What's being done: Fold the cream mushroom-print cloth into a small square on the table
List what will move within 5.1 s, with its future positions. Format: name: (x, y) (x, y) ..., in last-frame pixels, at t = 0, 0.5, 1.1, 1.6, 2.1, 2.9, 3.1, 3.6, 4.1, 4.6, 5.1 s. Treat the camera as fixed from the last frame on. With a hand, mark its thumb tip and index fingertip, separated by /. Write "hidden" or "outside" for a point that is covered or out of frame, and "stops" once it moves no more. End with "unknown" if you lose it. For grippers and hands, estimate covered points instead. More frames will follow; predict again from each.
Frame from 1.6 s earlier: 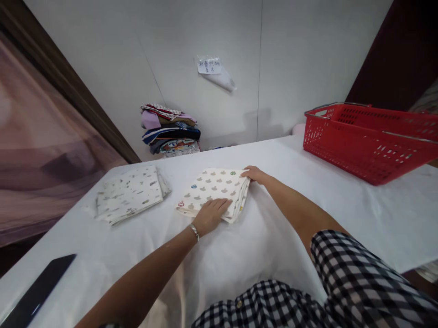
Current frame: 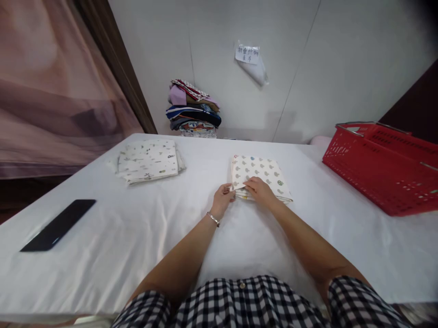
left hand: (237, 192)/(232, 185) (233, 191)/(235, 187) (237, 190)/(240, 184) (238, 190)/(242, 190) (238, 196)/(242, 190) (235, 193)/(240, 188) (233, 193)/(239, 190) (237, 197)/(240, 192) stops
right hand: (247, 186)/(241, 186) (250, 192)/(247, 191) (260, 193)/(256, 192) (258, 191)/(254, 191) (260, 195)/(255, 193) (261, 193)/(257, 193) (261, 194)/(257, 195) (259, 198)/(256, 195) (262, 195)/(257, 195) (281, 199)/(276, 193) (290, 198)/(284, 195)

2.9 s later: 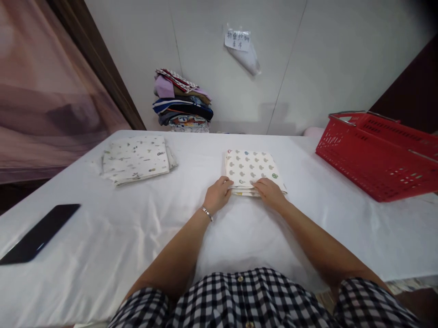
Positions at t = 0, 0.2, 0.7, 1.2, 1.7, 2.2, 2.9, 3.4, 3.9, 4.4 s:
left hand: (229, 189)/(234, 183) (228, 189)/(233, 185) (232, 193)/(235, 187) (234, 191)/(235, 188) (234, 188)/(234, 187) (236, 190)/(237, 189) (246, 191)/(249, 190) (246, 197)/(250, 192) (243, 193)/(248, 191) (233, 186)/(232, 182)
right hand: (256, 187)/(252, 188) (256, 188)/(252, 189) (254, 192)/(251, 190) (257, 189)/(252, 189) (276, 192)/(271, 187) (284, 190)/(279, 188) (280, 191)/(275, 188) (278, 199)/(274, 192) (285, 193)/(278, 189) (286, 184)/(285, 182)

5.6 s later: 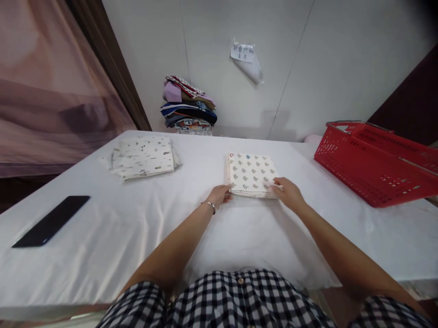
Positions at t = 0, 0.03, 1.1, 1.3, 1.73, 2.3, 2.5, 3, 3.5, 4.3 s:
left hand: (232, 184)/(231, 189) (232, 185)/(231, 189) (234, 189)/(231, 191) (233, 188)/(231, 191) (233, 189)/(231, 191) (235, 188)/(232, 189) (237, 192)/(233, 188) (237, 191)/(235, 191) (233, 184)/(234, 189) (235, 185)/(231, 190)
right hand: (271, 187)/(271, 182) (267, 188)/(266, 183) (239, 190)/(236, 189) (237, 192)/(234, 187) (237, 186)/(235, 189) (240, 185)/(241, 188) (240, 184)/(241, 188) (238, 189)/(236, 191) (236, 190)/(238, 193) (278, 188)/(281, 193)

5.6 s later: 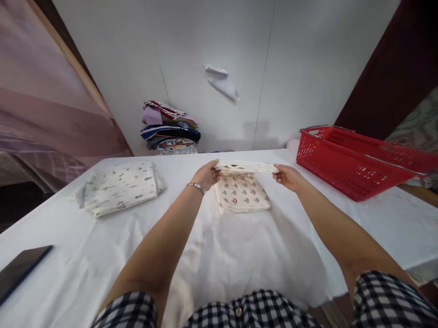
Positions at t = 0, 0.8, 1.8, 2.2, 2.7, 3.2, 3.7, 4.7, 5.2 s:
stack of folded cream printed cloths: (246, 169) (242, 188) (262, 192) (274, 202) (241, 203) (242, 205) (244, 202) (241, 200) (240, 201)
left hand: (220, 164)/(221, 169) (224, 203)/(221, 206) unknown
right hand: (271, 170)/(271, 173) (264, 198)/(267, 202) (291, 177)/(288, 173) (305, 139)/(293, 154) (233, 188)/(232, 184) (233, 194)/(230, 190) (221, 205)/(220, 198) (220, 205)/(219, 199) (225, 202)/(221, 191)

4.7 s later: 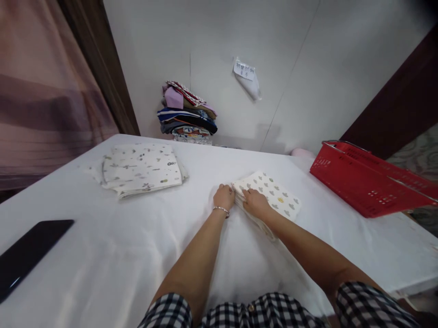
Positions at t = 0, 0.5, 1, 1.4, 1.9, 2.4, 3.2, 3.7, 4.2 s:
stack of folded cream printed cloths: (267, 200) (266, 200) (269, 197) (266, 196) (269, 200) (261, 202) (262, 209) (261, 209) (264, 206)
left hand: (232, 192)/(231, 192) (230, 192)/(232, 194) (231, 186)/(231, 192) (234, 187)/(230, 189) (244, 187)/(241, 179) (253, 199)/(249, 191) (253, 202)/(249, 191) stops
right hand: (246, 202)/(244, 195) (252, 199)/(246, 188) (247, 206)/(239, 195) (245, 215)/(242, 199) (252, 247)/(247, 229) (274, 191)/(274, 182) (248, 179)/(250, 172) (253, 175)/(257, 171) (255, 173)/(255, 173)

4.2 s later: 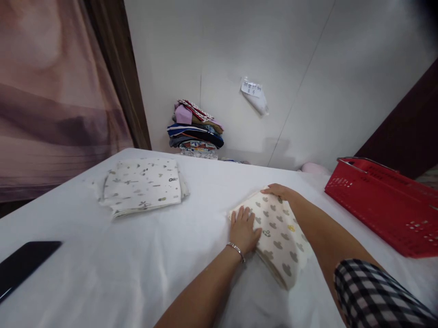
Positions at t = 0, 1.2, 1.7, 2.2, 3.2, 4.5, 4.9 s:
stack of folded cream printed cloths: (272, 233) (274, 229) (255, 222) (258, 218) (260, 214) (269, 217) (269, 222)
left hand: (261, 230)/(255, 214) (240, 207)/(235, 202) (228, 213)/(225, 213) (232, 206)/(228, 207) (231, 209)/(228, 212) (244, 222)/(239, 223) (244, 223)/(240, 229)
right hand: (262, 192)/(262, 192) (272, 189)/(266, 177) (238, 189)/(236, 176) (282, 226)/(279, 214) (291, 231)/(295, 218) (309, 247)/(301, 231) (305, 243)/(296, 227)

